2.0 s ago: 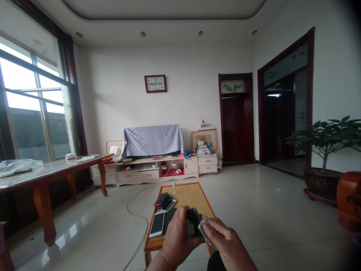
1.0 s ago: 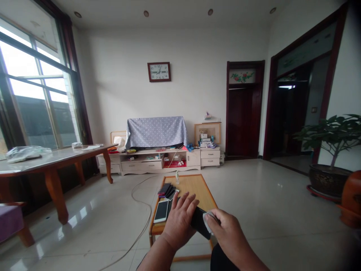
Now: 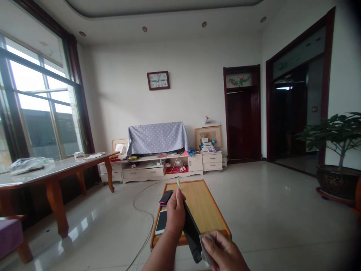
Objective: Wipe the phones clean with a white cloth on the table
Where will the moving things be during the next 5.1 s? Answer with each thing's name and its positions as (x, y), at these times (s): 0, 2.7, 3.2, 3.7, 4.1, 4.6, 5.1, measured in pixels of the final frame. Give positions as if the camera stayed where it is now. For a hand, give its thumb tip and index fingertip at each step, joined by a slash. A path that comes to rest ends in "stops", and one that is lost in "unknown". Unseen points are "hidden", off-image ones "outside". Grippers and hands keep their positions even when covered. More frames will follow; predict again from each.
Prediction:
black smartphone: (192, 232) (207, 250) (202, 246) (206, 229) (202, 231) (209, 244) (208, 246)
small white cloth: (206, 250) (210, 234) (208, 250) (211, 236) (210, 239) (219, 237) (218, 244)
left hand: (180, 192)/(184, 202) (203, 211)/(204, 215) (198, 207)/(200, 211) (197, 202)/(197, 194) (193, 200)/(197, 201) (202, 209)/(206, 212) (202, 211)/(205, 216)
right hand: (205, 239)/(206, 254) (208, 225)/(213, 232) (206, 242)/(208, 246) (208, 228)/(209, 235) (211, 231)/(209, 239) (214, 227)/(218, 239) (212, 231)/(218, 242)

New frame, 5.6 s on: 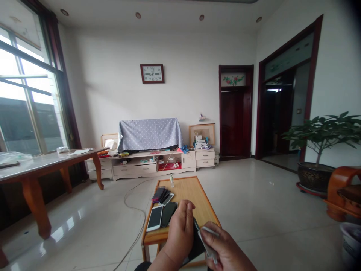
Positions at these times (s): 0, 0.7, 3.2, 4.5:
black smartphone: (196, 242) (207, 245) (203, 248) (200, 213)
small white cloth: (209, 242) (212, 235) (211, 239) (205, 217)
left hand: (193, 208)/(195, 213) (203, 213)/(206, 219) (202, 204)/(200, 191) (205, 228)/(194, 206)
right hand: (203, 230)/(208, 240) (209, 225)/(212, 233) (206, 225)/(211, 239) (203, 211)/(204, 217)

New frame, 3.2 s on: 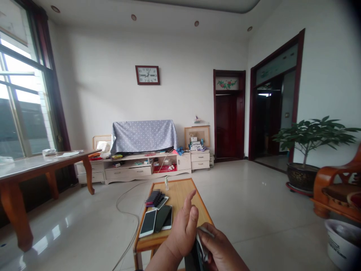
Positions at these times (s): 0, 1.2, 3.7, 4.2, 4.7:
black smartphone: (196, 252) (194, 216) (183, 212) stops
small white cloth: (204, 242) (199, 220) hidden (191, 212) (186, 207)
left hand: (196, 207)/(194, 194) (199, 231)/(188, 209) unknown
right hand: (199, 228)/(204, 242) (198, 213)/(198, 219) unknown

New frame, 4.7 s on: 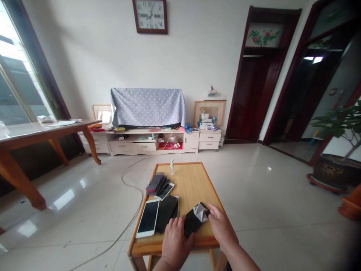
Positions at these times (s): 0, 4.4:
right hand: (211, 214)/(208, 204) (197, 224)/(192, 220)

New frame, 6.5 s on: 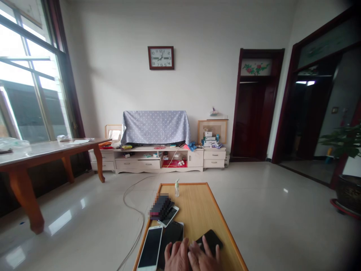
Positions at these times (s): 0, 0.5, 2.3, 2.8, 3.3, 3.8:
left hand: (186, 256)/(187, 240) (195, 267)/(189, 242) unknown
right hand: (190, 252)/(188, 246) (202, 242)/(199, 235) unknown

